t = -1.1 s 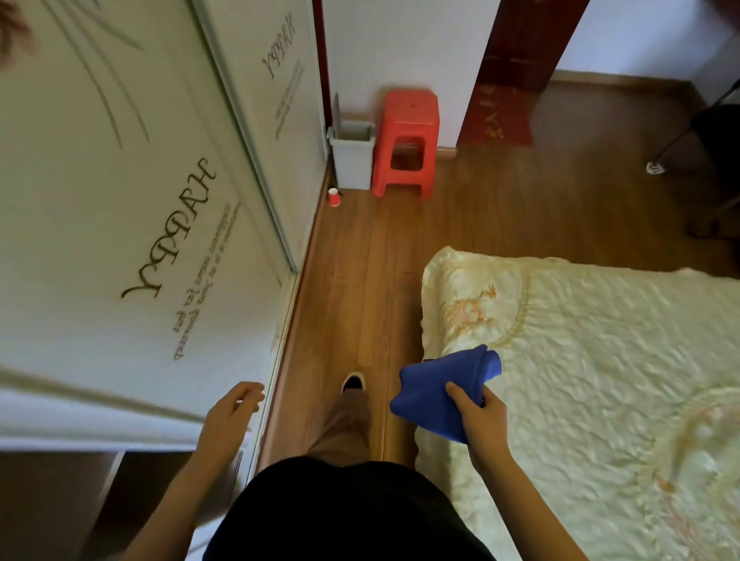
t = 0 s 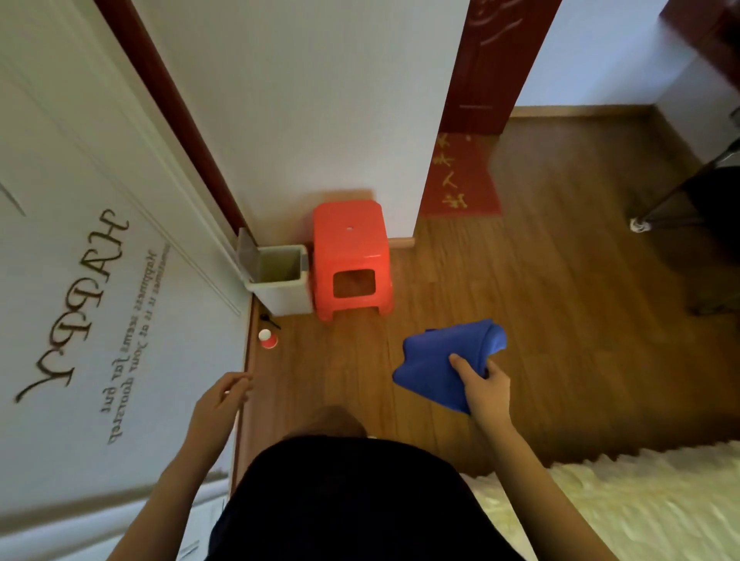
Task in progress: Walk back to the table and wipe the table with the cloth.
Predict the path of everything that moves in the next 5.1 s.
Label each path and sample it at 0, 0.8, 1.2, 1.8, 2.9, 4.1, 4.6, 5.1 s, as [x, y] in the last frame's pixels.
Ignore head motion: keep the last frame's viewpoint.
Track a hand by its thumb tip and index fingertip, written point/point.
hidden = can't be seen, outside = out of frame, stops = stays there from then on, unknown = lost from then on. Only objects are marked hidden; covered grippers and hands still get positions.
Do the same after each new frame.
blue folded cloth: [447, 362] [573, 220] [637, 146] [718, 122] outside outside outside outside
left hand: [246, 382]/[257, 383] [475, 148]/[476, 155] [515, 122]/[522, 123] [649, 59]/[645, 71] outside outside outside outside
right hand: [454, 357]/[457, 359] [582, 214]/[585, 221] [641, 143]/[642, 147] [726, 116]/[723, 125] outside outside outside outside

